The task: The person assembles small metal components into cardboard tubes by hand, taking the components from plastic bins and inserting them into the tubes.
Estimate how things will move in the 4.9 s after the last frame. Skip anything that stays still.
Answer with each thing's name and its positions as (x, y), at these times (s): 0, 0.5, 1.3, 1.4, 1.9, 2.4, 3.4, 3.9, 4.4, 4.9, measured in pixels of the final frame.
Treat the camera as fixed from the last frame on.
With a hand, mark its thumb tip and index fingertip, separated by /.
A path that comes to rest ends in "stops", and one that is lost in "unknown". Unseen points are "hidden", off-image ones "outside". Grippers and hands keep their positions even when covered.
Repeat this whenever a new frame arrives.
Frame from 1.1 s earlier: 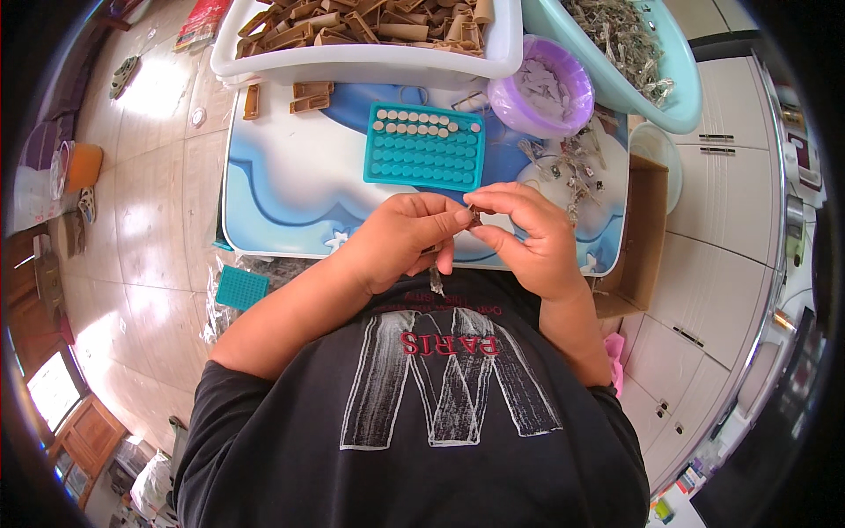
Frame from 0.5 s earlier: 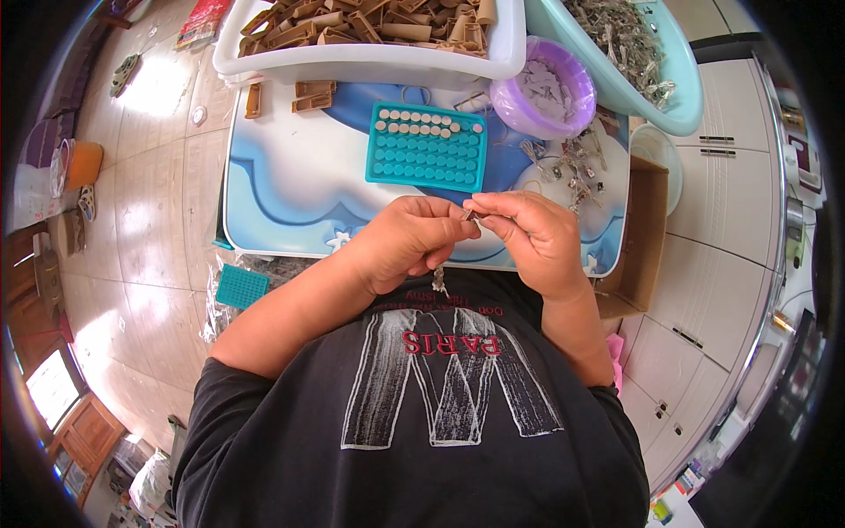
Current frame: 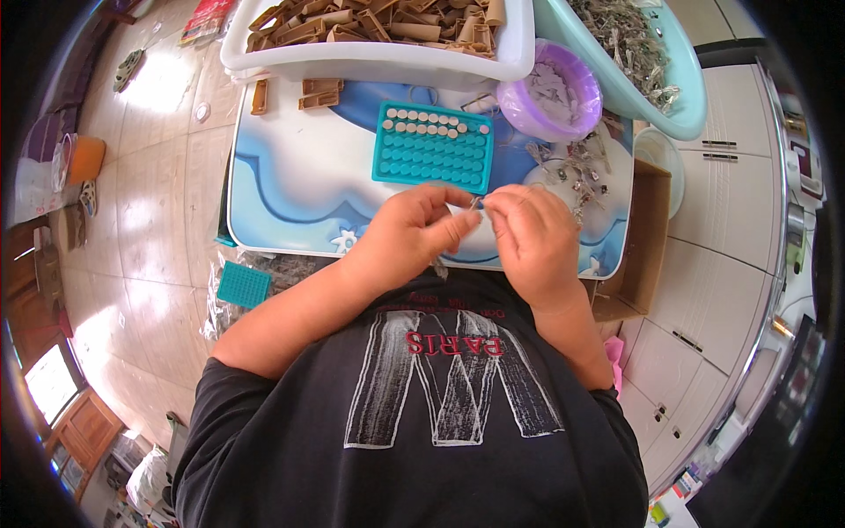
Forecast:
brown plastic casing: hidden (431, 215) (429, 200) (425, 195) (422, 186) (414, 195) (401, 191) stops
small metal component with bundled wire: (441, 268) (434, 271) (422, 251) (417, 245) (418, 244) (408, 236) (407, 227) stops
silver button cell: hidden hidden hidden hidden hidden hidden (448, 144) (397, 177) (397, 175) hidden
silver button cell: (411, 127) (411, 127) (411, 127) (411, 127) (411, 127) (411, 127) (411, 127) (411, 127) (415, 130) (392, 172)
left hand: (464, 207)/(470, 209) (400, 150)/(453, 168) (430, 178)/(444, 163) (425, 174)/(436, 157) (408, 161)/(415, 138) (407, 168)/(419, 158) (392, 173)/(408, 168) (393, 178)/(405, 166) (386, 172)/(401, 162) (387, 173)/(402, 164)
right hand: (496, 209)/(499, 201) (449, 201)/(455, 195) (444, 197)/(460, 181) (439, 204)/(463, 184) (433, 219)/(445, 205) (421, 223)/(425, 210) (452, 148)/(458, 142) (410, 186)/(414, 177) (424, 135)/(429, 129) (405, 176)/(411, 167)

